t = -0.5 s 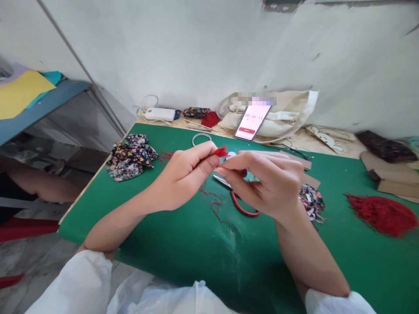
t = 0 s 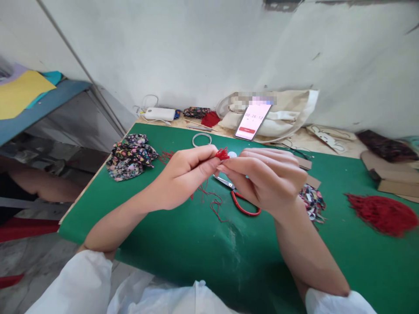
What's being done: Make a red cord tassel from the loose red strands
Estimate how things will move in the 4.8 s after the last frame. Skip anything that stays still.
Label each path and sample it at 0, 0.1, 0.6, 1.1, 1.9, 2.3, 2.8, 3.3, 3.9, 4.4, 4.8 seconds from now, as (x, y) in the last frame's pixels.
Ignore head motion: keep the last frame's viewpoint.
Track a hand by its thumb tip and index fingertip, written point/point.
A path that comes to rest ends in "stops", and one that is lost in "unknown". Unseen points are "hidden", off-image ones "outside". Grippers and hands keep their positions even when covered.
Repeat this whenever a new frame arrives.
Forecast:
bundle of red cord strands: (221, 155) (222, 156) (224, 162) (225, 160) (222, 154) (222, 155) (228, 176) (223, 168) (195, 168) (192, 161) (195, 162)
left hand: (227, 159)/(209, 176) (226, 159)/(210, 177) (227, 164)/(208, 183) (227, 162)/(215, 180) (224, 160)/(216, 175) (226, 161)/(216, 178) (234, 178)/(216, 193) (232, 173)/(222, 188) (198, 163)/(189, 180) (197, 150)/(189, 175) (199, 151)/(193, 176)
right hand: (220, 163)/(230, 174) (220, 166)/(229, 173) (219, 168)/(222, 155) (218, 168)/(226, 157) (227, 159)/(230, 163) (228, 160)/(229, 161) (210, 188)/(235, 178) (223, 157)/(234, 182) (197, 168)/(200, 168) (194, 169)/(195, 171) (200, 165)/(203, 172)

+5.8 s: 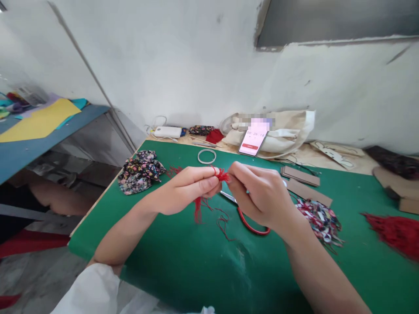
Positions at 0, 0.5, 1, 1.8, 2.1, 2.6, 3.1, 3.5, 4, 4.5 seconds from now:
bundle of red cord strands: (220, 177) (216, 172) (221, 178) (223, 180) (222, 179) (222, 181) (208, 169) (223, 171) (222, 167) (204, 167)
single red cord strand: (227, 177) (228, 173) (234, 173) (241, 171) (242, 169) (251, 166) (217, 188) (223, 179) hidden hidden
left hand: (221, 177)/(206, 194) (218, 172)/(204, 189) (223, 178)/(203, 191) (228, 181)/(208, 195) (225, 181)/(210, 196) (222, 182)/(223, 194) (215, 161)/(212, 180) (230, 172)/(218, 186) (226, 169)/(218, 184) (216, 160)/(203, 180)
right hand: (229, 174)/(237, 188) (238, 168)/(237, 173) (248, 163)/(239, 165) (263, 158)/(247, 159) (262, 155)/(261, 157) (274, 152)/(277, 157) (222, 185)/(222, 190) (228, 177)/(229, 181) (228, 168)/(229, 173) (204, 189)/(206, 180)

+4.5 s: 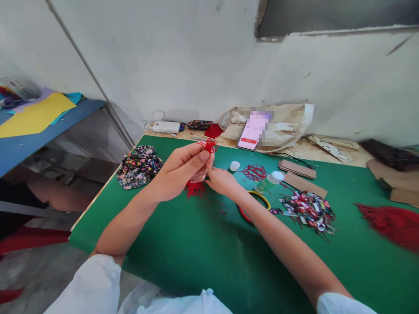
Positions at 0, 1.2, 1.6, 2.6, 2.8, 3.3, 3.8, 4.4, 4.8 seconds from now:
bundle of red cord strands: (204, 157) (209, 172) (207, 170) (196, 149) (195, 149) (208, 162) (212, 153) (227, 165) (227, 166)
single red cord strand: hidden (220, 179) (219, 177) (226, 160) (226, 160) (234, 156) (241, 181) (228, 179) hidden
left hand: (215, 149)/(203, 171) (223, 157)/(212, 173) (221, 154)/(214, 172) (211, 139)/(198, 157) (209, 137)/(196, 156) (221, 151)/(209, 169) (218, 151)/(217, 167) (238, 167)/(223, 180) (236, 168)/(224, 185)
right hand: (203, 183)/(205, 174) (227, 164)/(231, 170) (220, 168)/(231, 179) (246, 164)/(255, 176) (250, 167)/(251, 176) (266, 141)/(265, 150) (247, 177)/(251, 184) (234, 179)/(236, 183) (234, 173)/(237, 177)

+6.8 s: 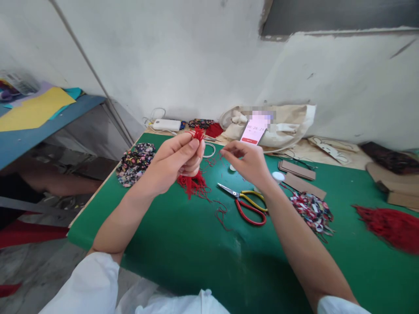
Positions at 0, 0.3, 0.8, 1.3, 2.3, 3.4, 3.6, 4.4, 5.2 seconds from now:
bundle of red cord strands: (196, 147) (200, 148) (203, 150) (202, 150) (202, 151) (213, 176) (218, 181) (224, 164) (217, 158)
single red cord strand: (215, 161) (229, 160) (229, 162) (227, 160) (223, 157) (241, 178) (240, 180) (261, 172) (249, 180)
left hand: (206, 137)/(198, 157) (212, 141)/(202, 159) (214, 142)/(204, 161) (212, 142)/(203, 162) (213, 142)/(204, 162) (231, 158)/(220, 176) (236, 165)/(225, 182) (233, 165)/(221, 183) (224, 156)/(212, 176)
right hand: (222, 151)/(221, 153) (238, 144)/(238, 151) (242, 142)/(243, 150) (201, 177)/(202, 174) (234, 145)/(232, 147) (256, 144)/(254, 158) (258, 145)/(257, 160) (316, 116)/(313, 136) (293, 126)/(291, 143)

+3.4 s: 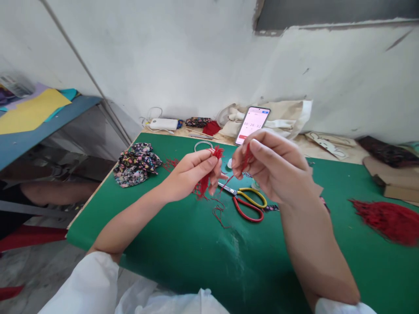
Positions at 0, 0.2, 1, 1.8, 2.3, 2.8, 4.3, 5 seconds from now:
bundle of red cord strands: (207, 174) (212, 179) (217, 162) (209, 155) (190, 146) (170, 146) (138, 161) (131, 161)
single red cord strand: (234, 175) (233, 177) (254, 168) (242, 177) (214, 178) (206, 180) (212, 204) (227, 193)
left hand: (223, 155)/(215, 174) (229, 162)/(219, 179) (225, 163)/(215, 181) (216, 154)/(205, 174) (202, 139)/(188, 161) (177, 133)/(167, 161) (143, 146)/(131, 164) (133, 134)/(121, 165)
right hand: (248, 141)/(246, 155) (250, 142)/(249, 157) (307, 111)/(305, 131) (285, 122)/(284, 139) unknown

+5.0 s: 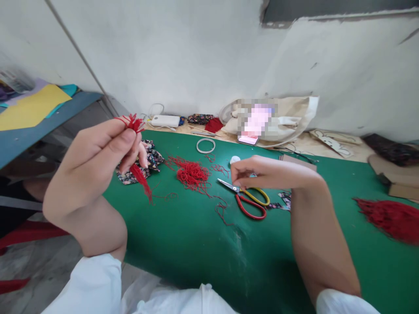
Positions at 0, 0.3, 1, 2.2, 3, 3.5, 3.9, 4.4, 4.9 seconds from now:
bundle of red cord strands: (136, 157) (151, 150) (158, 155) (163, 156) (163, 156) (190, 192) (204, 212) (201, 215) (201, 217)
single red cord strand: (230, 190) (222, 175) hidden hidden hidden hidden hidden hidden hidden
single red cord strand: hidden hidden hidden hidden (209, 162) (219, 160) (232, 174) (219, 208) (218, 206)
left hand: (138, 129)/(125, 161) (153, 132)/(141, 162) (159, 141)/(150, 164) (164, 143)/(157, 165) (164, 144)/(156, 170) unknown
right hand: (236, 183)/(239, 186) (228, 168)/(224, 169) unknown

